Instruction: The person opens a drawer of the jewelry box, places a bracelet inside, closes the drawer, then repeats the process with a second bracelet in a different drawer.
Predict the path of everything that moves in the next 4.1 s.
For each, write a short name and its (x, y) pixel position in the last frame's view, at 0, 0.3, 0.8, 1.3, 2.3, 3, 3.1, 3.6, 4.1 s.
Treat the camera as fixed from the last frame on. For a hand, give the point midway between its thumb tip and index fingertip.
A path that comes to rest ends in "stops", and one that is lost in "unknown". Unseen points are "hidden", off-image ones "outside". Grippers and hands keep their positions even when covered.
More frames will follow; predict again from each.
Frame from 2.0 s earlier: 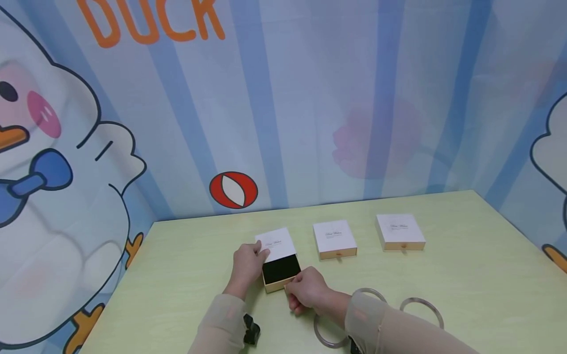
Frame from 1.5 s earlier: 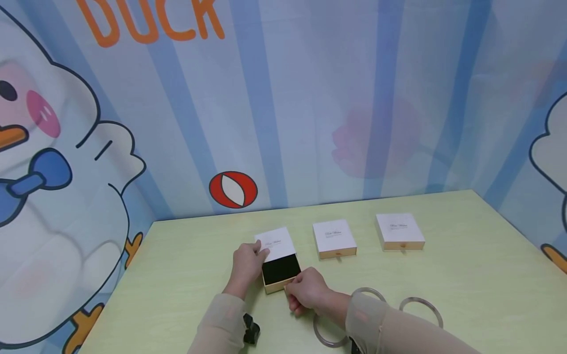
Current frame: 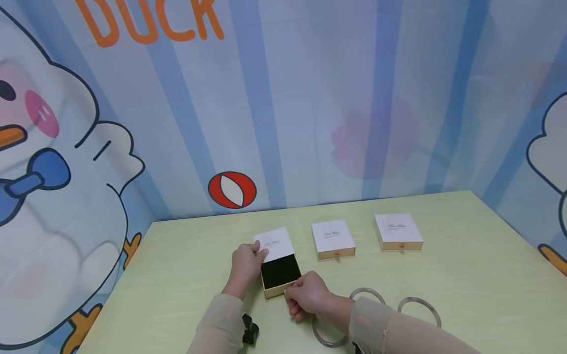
right hand: (286, 291) (287, 290) (286, 289) (287, 290) (288, 289) (294, 290) (296, 290) (301, 293) (309, 297)

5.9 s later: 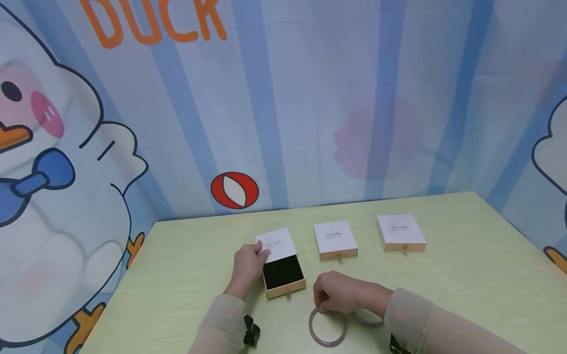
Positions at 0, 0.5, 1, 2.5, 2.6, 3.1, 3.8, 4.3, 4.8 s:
pale translucent bangle bracelet: (328, 325) (325, 322) (322, 318) (319, 308) (319, 308) (320, 304) (318, 299) stops
right hand: (316, 299) (314, 295) (313, 292) (313, 285) (313, 284) (313, 281) (314, 278) (312, 276) (312, 274)

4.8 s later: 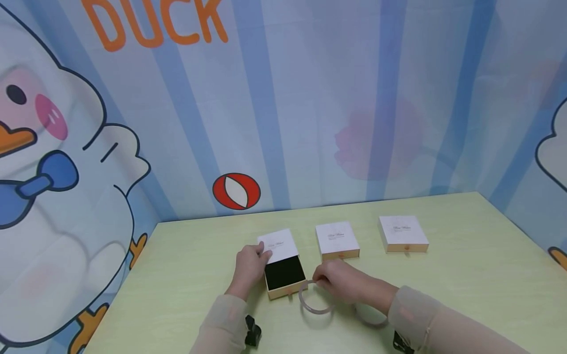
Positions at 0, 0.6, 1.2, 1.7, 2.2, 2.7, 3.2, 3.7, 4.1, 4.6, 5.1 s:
pale translucent bangle bracelet: (316, 297) (315, 295) (312, 292) (311, 290) (308, 288) (306, 286) (304, 284) (303, 281) stops
right hand: (313, 275) (313, 272) (311, 270) (310, 268) (309, 268) stops

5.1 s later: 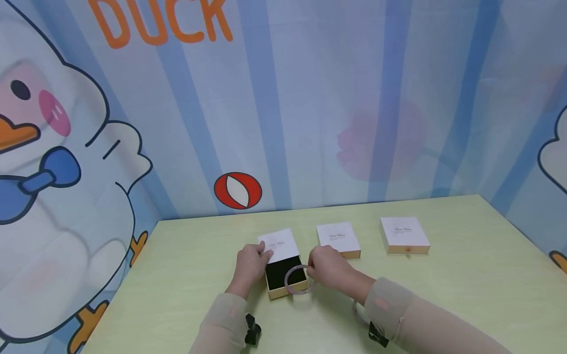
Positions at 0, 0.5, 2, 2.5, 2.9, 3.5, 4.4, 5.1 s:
pale translucent bangle bracelet: (300, 279) (297, 278) (291, 276) (289, 275) stops
right hand: (308, 264) (306, 263) (301, 261) (297, 259) stops

